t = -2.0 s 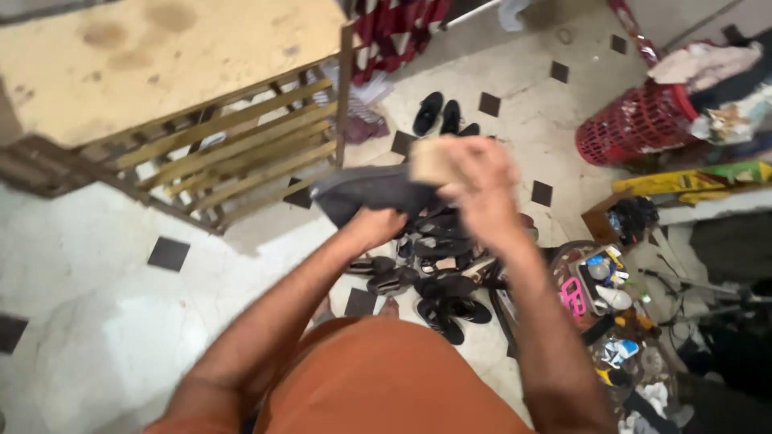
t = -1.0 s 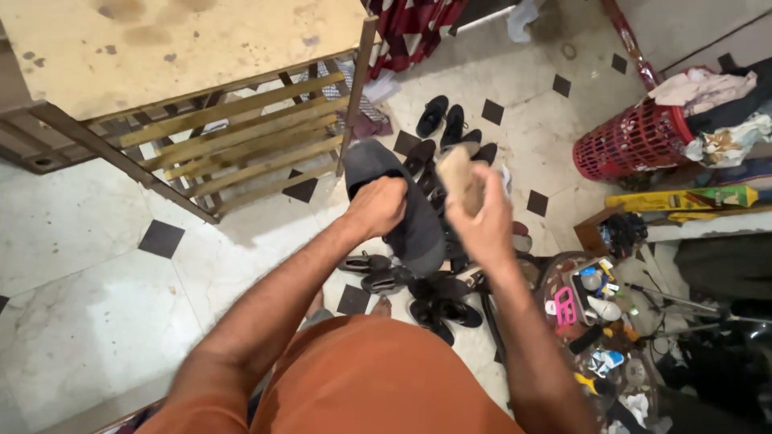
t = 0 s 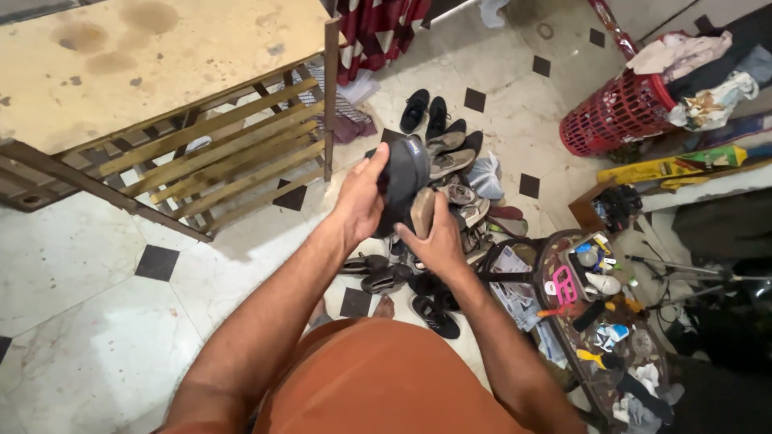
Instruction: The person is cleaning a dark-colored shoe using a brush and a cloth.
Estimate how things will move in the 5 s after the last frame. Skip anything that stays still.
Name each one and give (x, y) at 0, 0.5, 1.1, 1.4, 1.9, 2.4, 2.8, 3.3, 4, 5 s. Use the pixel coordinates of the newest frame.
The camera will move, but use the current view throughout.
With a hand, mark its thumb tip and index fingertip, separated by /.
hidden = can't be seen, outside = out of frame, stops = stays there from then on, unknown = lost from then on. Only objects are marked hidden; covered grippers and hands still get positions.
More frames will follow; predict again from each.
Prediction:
dark gray canvas lace-up shoe: (402, 181) (382, 187) (403, 190) (395, 199) (393, 201) (388, 177) (367, 199) (333, 226) (269, 278) (151, 225)
wooden shoe brush with black bristles: (422, 212) (410, 181) (444, 177) (459, 222) (390, 254) (382, 256) (381, 244) (376, 243) (333, 341) (209, 275)
left hand: (381, 150)/(401, 156) (391, 166)/(403, 188) (387, 162)/(393, 176) (400, 200)/(395, 201) (360, 257)/(358, 261) (359, 260)/(369, 246) (362, 278)/(362, 247) (360, 272)/(352, 241) (315, 352)/(305, 333) (199, 293)/(176, 260)
right hand: (403, 224)/(433, 195) (405, 208)/(434, 156) (423, 204)/(440, 162) (459, 221)/(450, 189) (378, 278)/(383, 239) (382, 258)/(382, 237) (365, 263)/(375, 236) (364, 267)/(362, 238) (341, 341)/(314, 321) (223, 282)/(191, 260)

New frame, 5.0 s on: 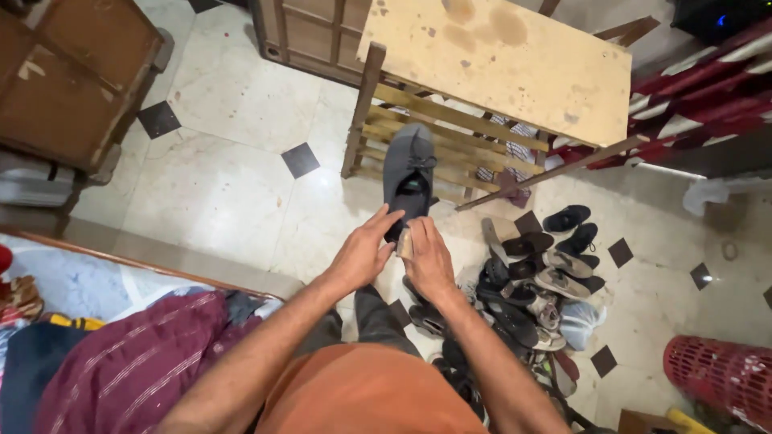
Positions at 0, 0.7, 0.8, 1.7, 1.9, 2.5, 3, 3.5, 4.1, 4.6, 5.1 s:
dark gray canvas lace-up shoe: (408, 176) (414, 140) (413, 159) (425, 234) (411, 224) (400, 218) (385, 181) (382, 151) (372, 130) (373, 116) (373, 116)
wooden shoe brush with black bristles: (405, 242) (407, 195) (409, 218) hidden hidden (361, 248) (371, 228) (395, 210) (386, 176) (375, 199) (385, 251)
left hand: (390, 249)/(401, 214) (392, 191)/(395, 168) (393, 198)/(386, 181) (409, 283)/(417, 275) (405, 281)/(407, 275) (379, 260)/(370, 247) (388, 247)/(372, 223) (406, 221)/(403, 213) (397, 185)/(390, 180) (387, 206)/(379, 199) (374, 265)/(376, 246)
right hand: (406, 254)/(408, 223) (412, 205)/(411, 175) (414, 227)/(411, 197) (429, 257)/(419, 239) (445, 272)/(424, 255) (408, 280)/(402, 264) (391, 234)/(385, 225) (383, 177)/(376, 176) (371, 136)/(366, 137) (378, 182)/(375, 181) (390, 256)/(392, 254)

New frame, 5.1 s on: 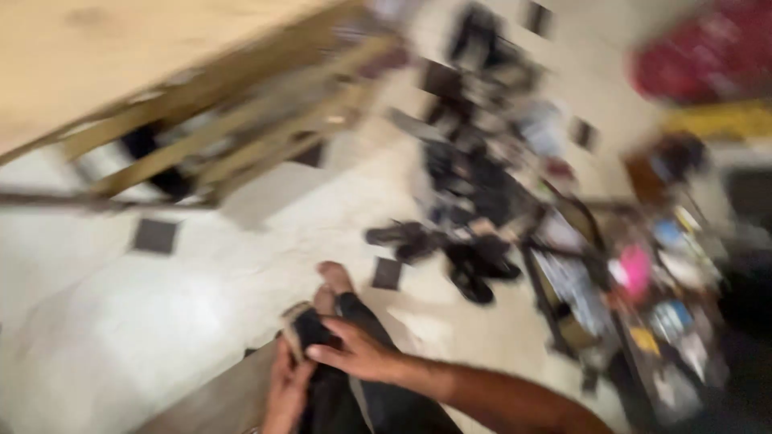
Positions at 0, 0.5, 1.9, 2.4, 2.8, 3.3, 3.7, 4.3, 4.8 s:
dark gray canvas lace-up shoe: hidden (475, 248) (475, 248) (483, 248) (529, 236) (623, 208) (620, 240) (590, 281) (641, 252)
wooden shoe brush with black bristles: (309, 332) (471, 390) (523, 266) (472, 251) (535, 247) (699, 271) (704, 241) (718, 208) (771, 255)
left hand: (312, 357)/(297, 326) (476, 400)/(480, 369) (542, 274)/(541, 261) (482, 272)/(481, 267) (528, 234)/(517, 222) (599, 196)/(610, 225) (626, 231)/(635, 250) (574, 286)/(579, 279) (584, 274)/(566, 276)
right hand: (315, 351)/(320, 326) (475, 382)/(462, 377) (523, 255)/(519, 255) (477, 241)/(474, 242) (531, 239)/(530, 239) (713, 251)/(682, 243) (708, 259)/(729, 214) (712, 224)/(711, 192) (731, 256)/(761, 220)

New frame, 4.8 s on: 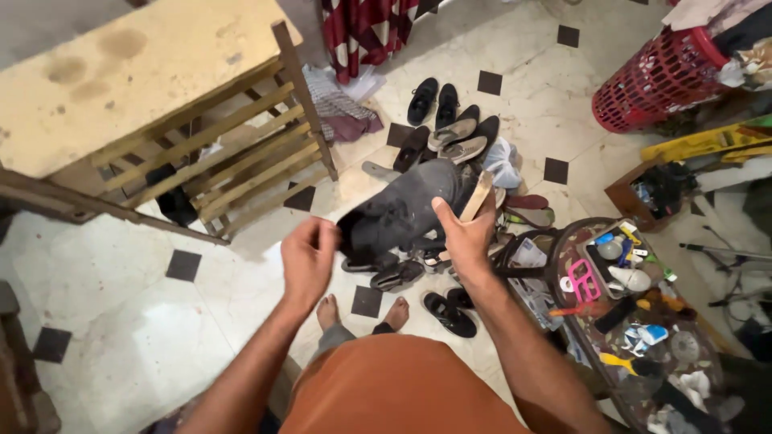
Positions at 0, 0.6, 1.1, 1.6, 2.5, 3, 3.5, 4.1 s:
dark gray canvas lace-up shoe: (398, 213) (362, 205) (363, 216) (362, 218) (338, 214) (335, 209) (338, 203) (345, 216)
wooden shoe brush with black bristles: (473, 203) (429, 208) (431, 214) (435, 211) (373, 168) (364, 172) (363, 205) (378, 130)
left hand: (330, 221)/(336, 230) (324, 215)/(327, 220) (339, 235)/(340, 238) (325, 248)/(335, 238) (331, 214)/(349, 200) (336, 209)/(348, 201) (330, 204)/(350, 187) (324, 212)/(347, 199)
right hand: (434, 203)/(465, 179) (386, 213)/(426, 181) (389, 216)/(423, 187) (400, 215)/(412, 189) (359, 189)/(375, 146) (349, 190)/(373, 150) (354, 200)/(373, 161) (362, 155)/(380, 120)

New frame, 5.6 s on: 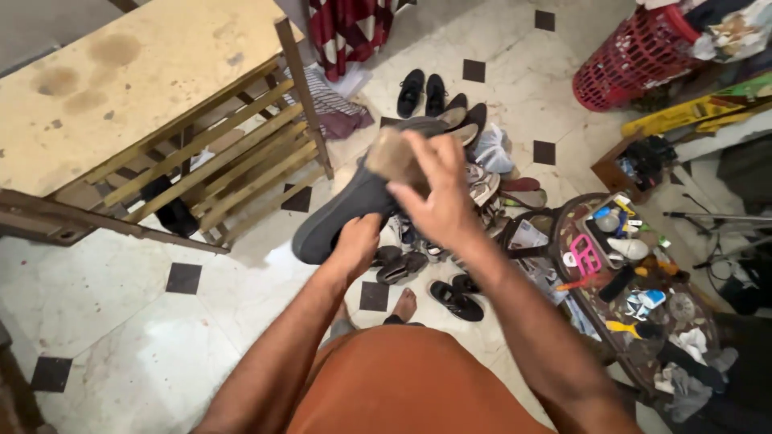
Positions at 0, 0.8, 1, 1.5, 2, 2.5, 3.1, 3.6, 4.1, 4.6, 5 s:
dark gray canvas lace-up shoe: (359, 199) (355, 211) (362, 216) (373, 222) (367, 210) (361, 201) (360, 201) (355, 197) (374, 194) (385, 206) (381, 219)
wooden shoe brush with black bristles: (398, 160) (371, 208) (494, 142) (486, 158) (436, 174) (486, 149) (387, 192) (383, 181) (349, 227) (359, 217) (434, 187)
left hand: (373, 217)/(382, 211) (372, 226)/(380, 202) (367, 221)/(375, 195) (389, 223)/(402, 198) (394, 223)/(408, 196) (388, 217)/(399, 187) (387, 232)/(392, 204) (378, 230)/(381, 206) (385, 231)/(388, 218) (374, 224)/(389, 214) (400, 243)/(404, 224)
right hand: (408, 178)/(429, 128) (409, 193)/(400, 156) (490, 166)/(494, 119) (463, 182)/(480, 134) (420, 208)/(432, 165) (463, 174)/(480, 135) (403, 212)/(408, 171) (407, 211)/(407, 171) (368, 252)/(358, 208) (389, 228)/(368, 204) (431, 215)/(416, 184)

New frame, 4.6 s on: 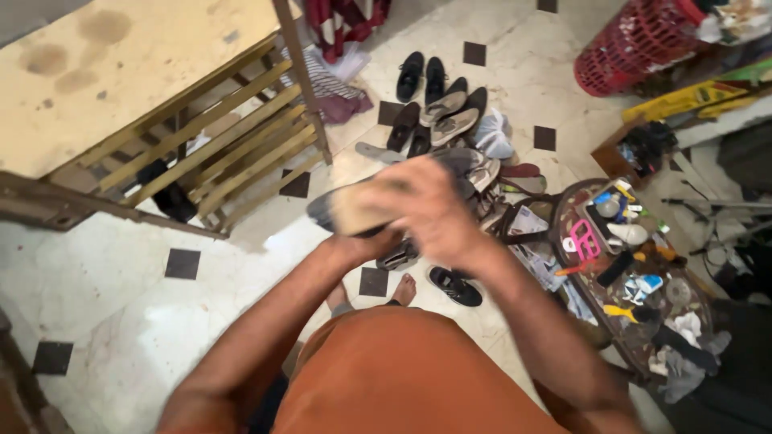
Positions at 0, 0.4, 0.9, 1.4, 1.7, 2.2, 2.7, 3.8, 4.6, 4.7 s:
dark gray canvas lace-up shoe: (388, 195) (385, 208) (383, 201) (395, 200) (403, 186) (434, 154) (408, 171) (415, 174) (410, 150) (416, 159)
wooden shoe brush with black bristles: (365, 205) (441, 174) (470, 147) (486, 144) (361, 223) (421, 170) (468, 117) (470, 88) (451, 191) (452, 192)
left hand: (377, 213)/(392, 203) (403, 232)/(407, 213) (385, 210)/(403, 195) (383, 207)/(393, 185) (418, 222)/(419, 207) (412, 194)/(416, 203) (407, 190)/(419, 191) (389, 169)/(415, 160) (383, 150)/(410, 141) (390, 157)/(415, 150)
right hand: (396, 216)/(375, 192) (438, 203)/(423, 171) (469, 175)/(463, 141) (482, 173)/(474, 143) (399, 225)/(379, 199) (444, 188)/(439, 155) (463, 158)/(465, 120) (451, 123)/(476, 72) (432, 197)/(416, 178) (436, 195)/(416, 181)

